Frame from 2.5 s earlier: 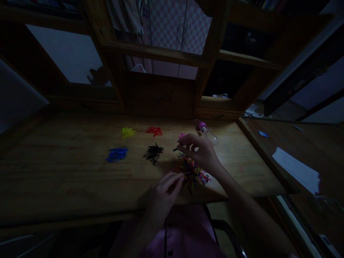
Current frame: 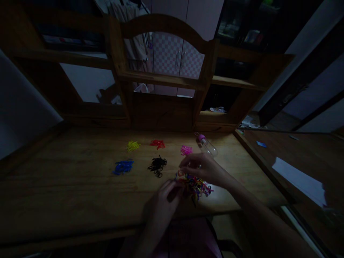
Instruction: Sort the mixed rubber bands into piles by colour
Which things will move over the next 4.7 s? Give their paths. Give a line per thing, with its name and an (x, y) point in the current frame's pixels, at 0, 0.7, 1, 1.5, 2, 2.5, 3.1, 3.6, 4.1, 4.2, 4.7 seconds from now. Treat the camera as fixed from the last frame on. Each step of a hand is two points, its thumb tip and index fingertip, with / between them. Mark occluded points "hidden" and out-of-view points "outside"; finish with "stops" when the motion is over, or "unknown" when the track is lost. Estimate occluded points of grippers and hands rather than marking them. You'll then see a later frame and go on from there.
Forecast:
left hand: (181, 189)/(184, 189) (185, 192)/(188, 191) (189, 194)/(192, 192) (185, 188)/(184, 191) (181, 185)/(184, 182) (181, 185)/(184, 182) (177, 182)/(179, 177) (175, 182)/(177, 176) (175, 181)/(177, 176) (176, 181)/(178, 177) (178, 181)/(180, 180)
right hand: (182, 168)/(180, 166) (199, 192)/(195, 192) (201, 191)/(200, 192) (207, 186)/(207, 187) (208, 187)/(200, 186) (204, 185)/(196, 183) (196, 182)/(192, 182) (188, 183)/(188, 186) (192, 180)/(190, 182) (193, 179)/(191, 181) (196, 175)/(195, 174)

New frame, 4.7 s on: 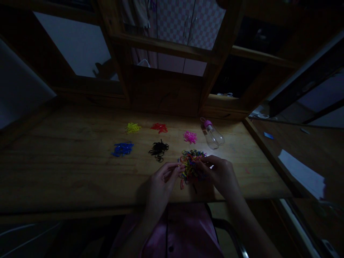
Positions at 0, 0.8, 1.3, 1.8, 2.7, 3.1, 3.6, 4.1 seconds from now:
left hand: (180, 168)/(181, 167) (189, 172)/(193, 166) (189, 166)/(192, 164) (188, 163)/(189, 159) (197, 166)/(194, 162) (197, 162)/(192, 160) (197, 163)/(191, 160) (202, 164)/(195, 160)
right hand: (198, 162)/(197, 161) (208, 163)/(205, 161) (214, 163)/(209, 161) (211, 161)/(208, 160) (201, 167)/(197, 164) (210, 165)/(206, 163) (210, 162)/(207, 161) (203, 165)/(200, 162)

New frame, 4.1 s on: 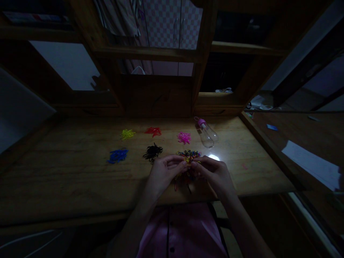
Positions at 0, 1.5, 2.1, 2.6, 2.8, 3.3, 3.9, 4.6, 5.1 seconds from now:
pink rubber band: hidden hidden hidden (186, 167) (186, 169) hidden hidden (183, 135) hidden
yellow rubber band: hidden hidden hidden hidden hidden hidden hidden (208, 150) (188, 140)
left hand: (191, 164)/(186, 161) (156, 137)/(154, 130) (169, 158)/(176, 160) (174, 164)/(175, 159) (184, 170)/(185, 167) (172, 188)/(175, 192) (166, 188)/(173, 189) (184, 136)/(186, 135) (123, 156)/(127, 154)
right hand: (193, 164)/(192, 162) (196, 161)/(195, 161) (189, 166)/(187, 169) (190, 167)/(186, 162) (189, 168)/(185, 163) (197, 162)/(192, 159) (217, 154)/(211, 149) (209, 150)/(200, 144) (185, 133)/(176, 133)

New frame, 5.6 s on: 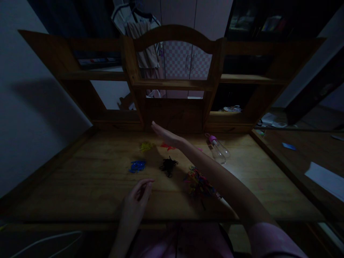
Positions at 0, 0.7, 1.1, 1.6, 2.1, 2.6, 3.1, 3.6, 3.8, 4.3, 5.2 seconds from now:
left hand: (151, 184)/(152, 182) (180, 191)/(179, 193) (184, 186)/(190, 181) (187, 184)/(188, 185) (184, 177)/(185, 179) (184, 182)/(186, 184) stops

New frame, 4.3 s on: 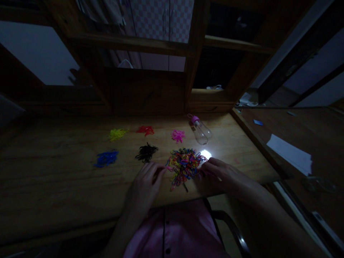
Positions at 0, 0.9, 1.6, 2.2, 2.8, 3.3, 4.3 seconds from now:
pink rubber band: (168, 168) (169, 168) hidden hidden (175, 133) hidden hidden
left hand: (164, 170)/(165, 172) (165, 170)/(166, 172) (170, 169)/(172, 170) (168, 148)/(171, 146) (176, 131)/(179, 130) (170, 167)/(175, 167) (164, 185)/(165, 186)
right hand: (214, 175)/(202, 174) (209, 172)/(203, 170) (210, 168)/(211, 169) (190, 143)/(189, 142) (200, 132)/(194, 128) (209, 161)/(205, 156) (187, 187)/(180, 189)

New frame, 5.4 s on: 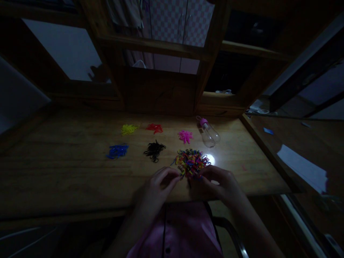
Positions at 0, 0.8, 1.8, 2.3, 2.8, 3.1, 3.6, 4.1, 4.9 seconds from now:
red rubber band: hidden hidden (183, 162) (150, 130) hidden hidden hidden hidden hidden
red rubber band: hidden hidden hidden hidden hidden hidden hidden (195, 162) (192, 148)
left hand: (178, 178)/(179, 178) (178, 176)/(179, 178) (177, 170)/(185, 164) (147, 119)/(151, 117) unknown
right hand: (201, 179)/(199, 176) (201, 173)/(199, 172) (195, 179)/(189, 161) (212, 173)/(209, 161) (217, 168)/(213, 163) (215, 169)/(211, 165) (217, 171)/(212, 166) (216, 170)/(212, 166) (198, 165)/(201, 149)

